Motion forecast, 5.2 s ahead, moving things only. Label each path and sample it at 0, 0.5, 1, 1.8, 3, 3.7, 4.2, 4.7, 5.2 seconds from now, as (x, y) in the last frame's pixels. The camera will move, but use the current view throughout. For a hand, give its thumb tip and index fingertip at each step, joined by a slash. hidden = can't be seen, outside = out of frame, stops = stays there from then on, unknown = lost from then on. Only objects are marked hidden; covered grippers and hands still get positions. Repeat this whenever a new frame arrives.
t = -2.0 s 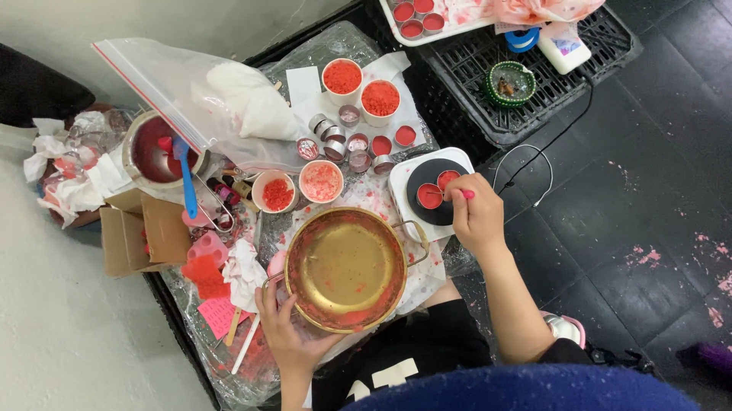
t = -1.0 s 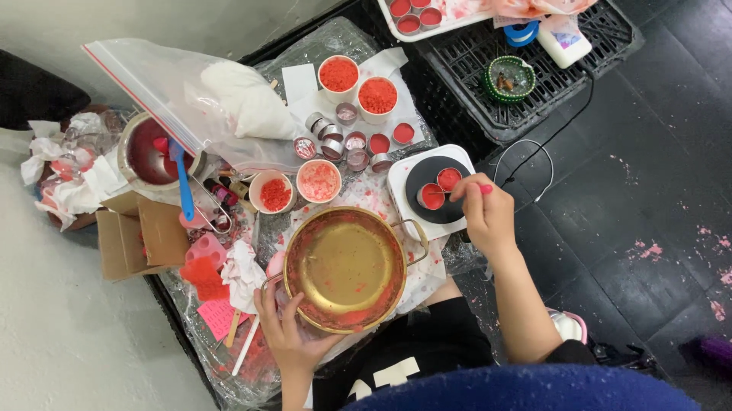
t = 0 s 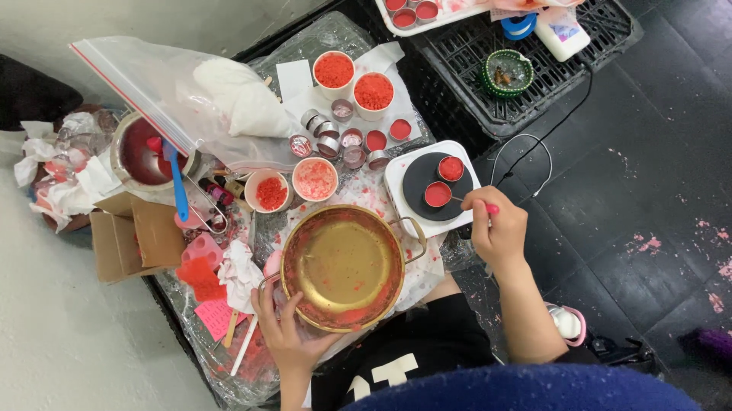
pink-handled metal pick tool: (478, 205) (477, 203) (482, 203) (497, 178) (495, 181) (504, 182) (503, 178) (501, 179) (494, 183)
right hand: (475, 197)/(465, 203) (474, 195)/(465, 202) (484, 194)/(465, 203) (500, 167)/(486, 176) (497, 172)/(486, 177) (507, 174)/(491, 179) (507, 168)/(492, 176) (503, 171)/(489, 178) (494, 174)/(484, 182)

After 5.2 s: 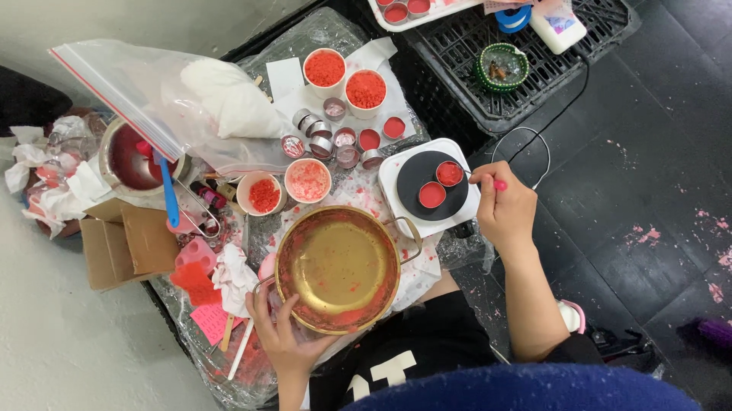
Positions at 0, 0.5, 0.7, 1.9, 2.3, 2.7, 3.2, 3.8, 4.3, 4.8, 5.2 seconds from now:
right hand: (487, 170)/(477, 178) (479, 176)/(475, 181) (475, 180)/(472, 185) (490, 172)/(481, 179) (489, 174)/(479, 180) (494, 177)/(482, 185) (473, 174)/(468, 183) (480, 162)/(473, 170) (471, 173)/(466, 179) (477, 167)/(469, 174) (484, 168)/(470, 176)

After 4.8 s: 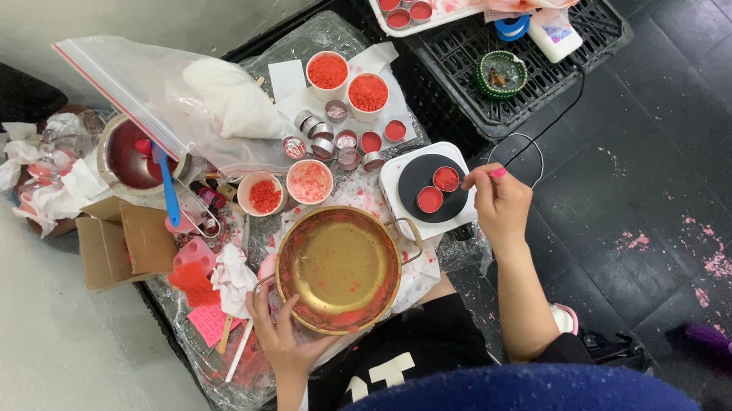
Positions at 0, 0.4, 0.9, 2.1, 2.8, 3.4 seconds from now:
pink-handled metal pick tool: (482, 176) (485, 182) (484, 184) (490, 188) (488, 187) (508, 188)
right hand: (479, 170)/(470, 177) (486, 172)/(472, 179) (484, 175)/(468, 182) (489, 177)/(474, 187) (486, 179)/(470, 188) (510, 176)/(494, 183)

